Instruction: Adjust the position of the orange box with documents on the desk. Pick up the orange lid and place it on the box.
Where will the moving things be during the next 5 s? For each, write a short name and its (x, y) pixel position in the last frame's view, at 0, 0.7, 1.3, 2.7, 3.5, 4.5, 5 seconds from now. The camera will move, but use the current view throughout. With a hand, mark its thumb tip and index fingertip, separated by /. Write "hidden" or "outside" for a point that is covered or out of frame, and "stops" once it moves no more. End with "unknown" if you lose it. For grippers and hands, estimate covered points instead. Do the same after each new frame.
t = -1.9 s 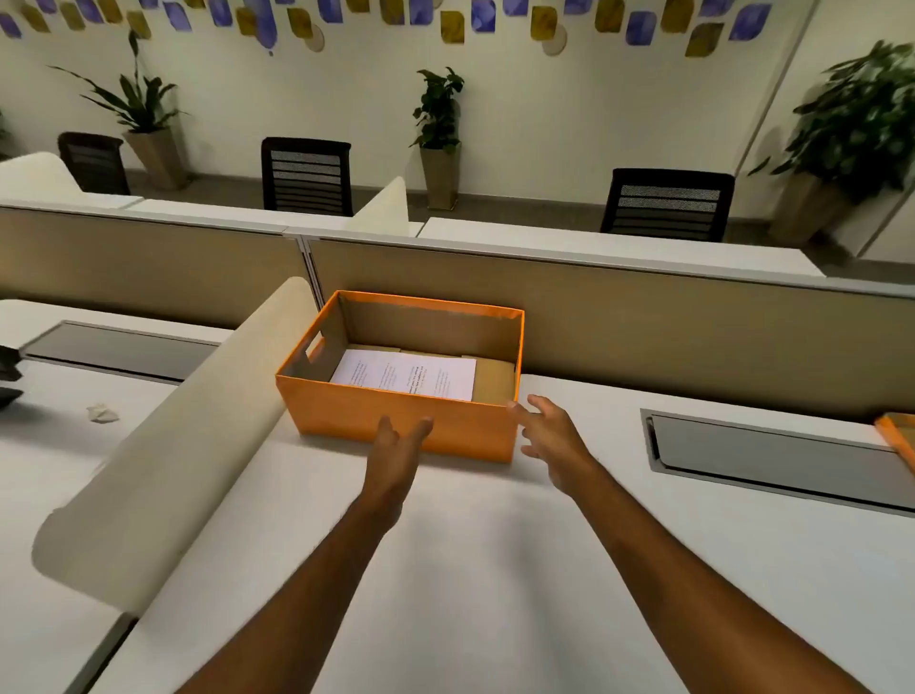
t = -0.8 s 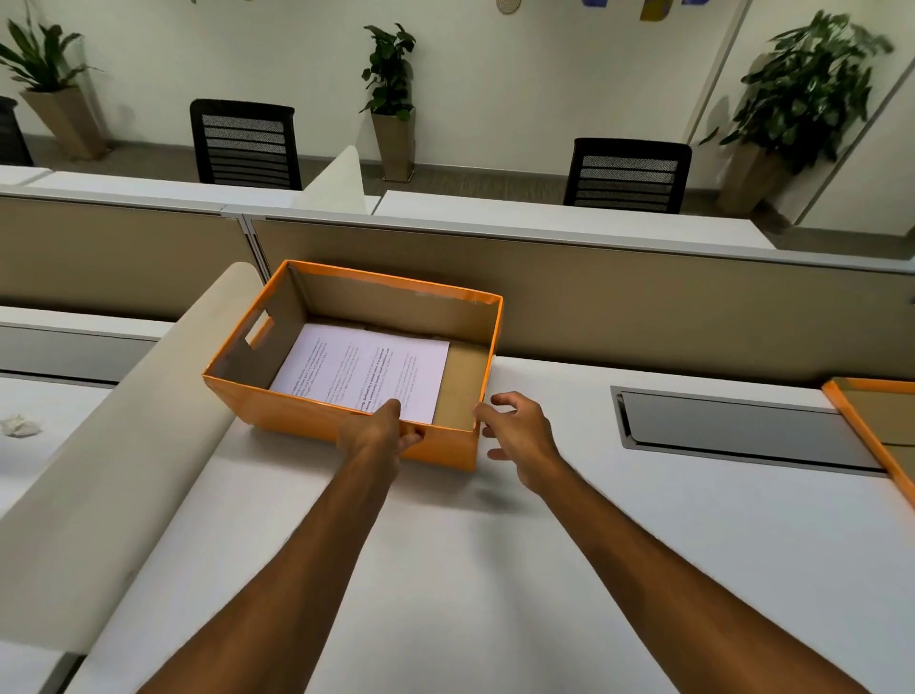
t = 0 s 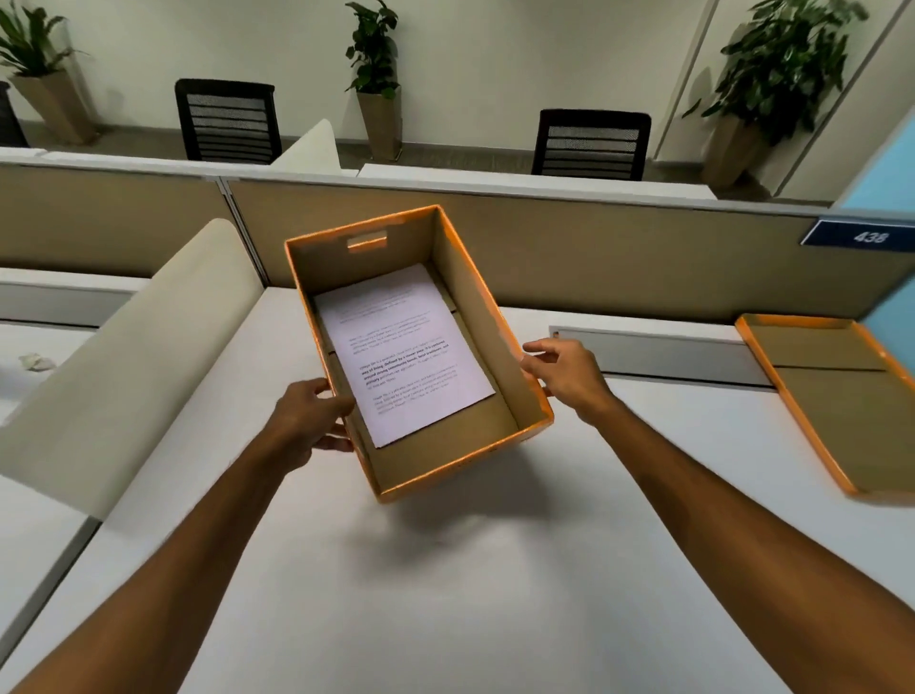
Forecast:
orange cardboard box with documents: (416, 352) (573, 481) (608, 543) (519, 524) stops
left hand: (354, 405)/(348, 392) (503, 536)/(496, 516) (546, 609)/(535, 569) (824, 619)/(778, 531) (904, 489)/(849, 457) (879, 472)/(860, 452) (909, 469)/(881, 449)
right hand: (525, 361)/(531, 350) (744, 530)/(733, 521) (799, 632)/(774, 613) outside outside outside outside

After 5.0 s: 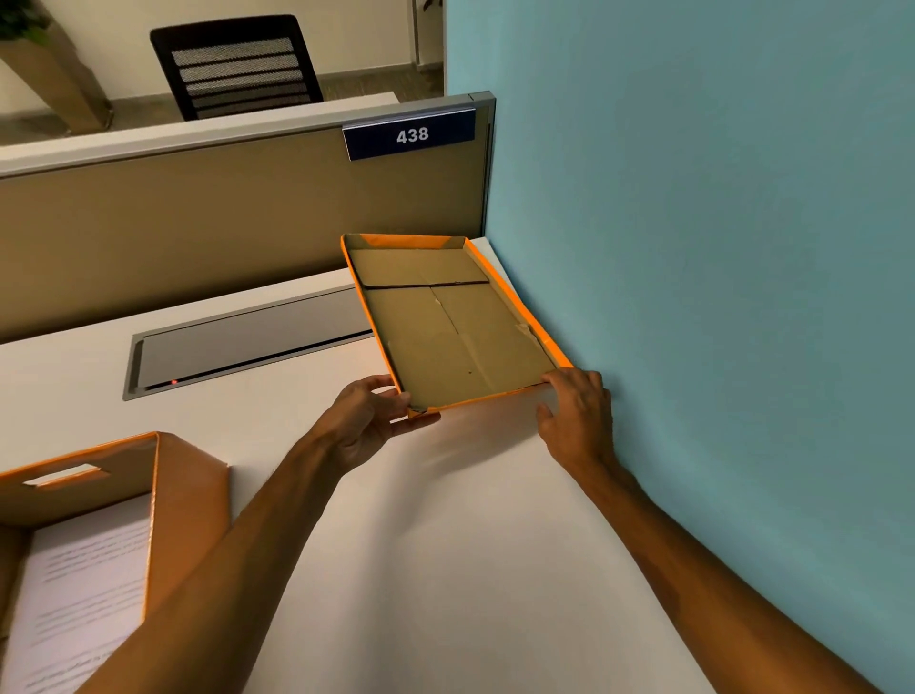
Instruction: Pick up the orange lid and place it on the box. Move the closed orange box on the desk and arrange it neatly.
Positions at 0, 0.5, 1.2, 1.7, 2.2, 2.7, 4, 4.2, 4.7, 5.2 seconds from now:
orange box lid: (446, 322) (369, 331) (125, 399) outside outside outside outside outside outside (28, 689)
left hand: (405, 408)/(407, 385) (287, 467)/(298, 424) (90, 663)/(90, 604) outside outside outside outside outside outside outside
right hand: (542, 410)/(548, 381) (517, 402)/(504, 401) (276, 561)/(270, 530) outside unknown

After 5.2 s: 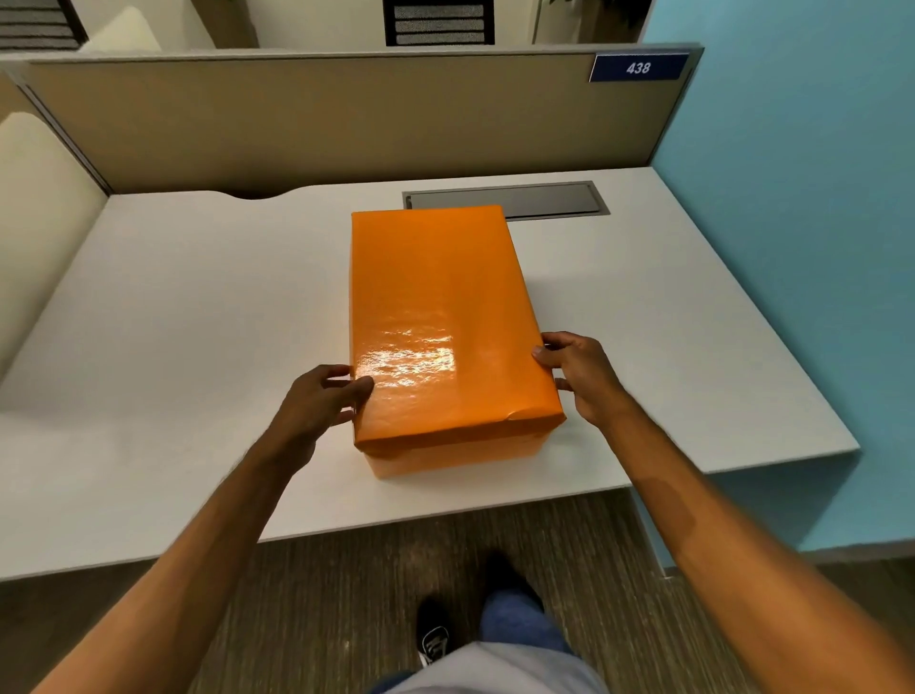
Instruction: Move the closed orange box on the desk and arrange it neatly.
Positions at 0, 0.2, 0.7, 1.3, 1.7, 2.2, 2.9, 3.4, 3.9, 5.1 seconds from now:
orange cardboard box with documents: (457, 456) (457, 456) (457, 456) (457, 456) (457, 456) (457, 456) (457, 456) (457, 456) (457, 441) (230, 355)
orange box lid: (446, 322) (447, 321) (446, 323) (445, 330) (447, 330) (445, 322) (445, 323) (444, 322) (439, 312) (194, 233)
left hand: (369, 377)/(358, 366) (372, 365)/(365, 348) (368, 264)/(366, 275) (363, 228)/(359, 240) (365, 228)/(361, 236) (364, 269)/(350, 263) (365, 302)/(347, 300) (379, 356)/(351, 332) (382, 347)/(349, 321) (121, 274)/(97, 255)
right hand: (535, 341)/(536, 331) (532, 319)/(533, 315) (509, 246)/(508, 249) (497, 212)/(495, 220) (497, 213)/(494, 222) (509, 256)/(511, 250) (517, 295)/(525, 282) (518, 334)/(532, 310) (512, 323)/(524, 296) (272, 243)/(299, 219)

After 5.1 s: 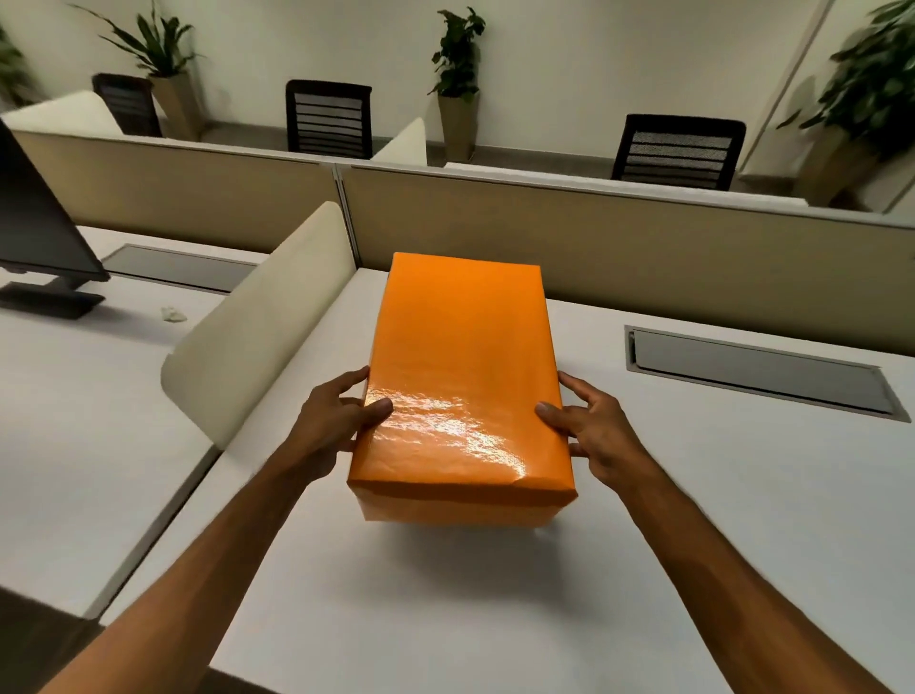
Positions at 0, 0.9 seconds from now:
orange cardboard box with documents: (457, 509) (354, 387)
orange box lid: (463, 369) (371, 289)
left hand: (394, 401)/(372, 366) (308, 299)/(305, 283)
right hand: (538, 402)/(559, 371) (413, 312)/(443, 298)

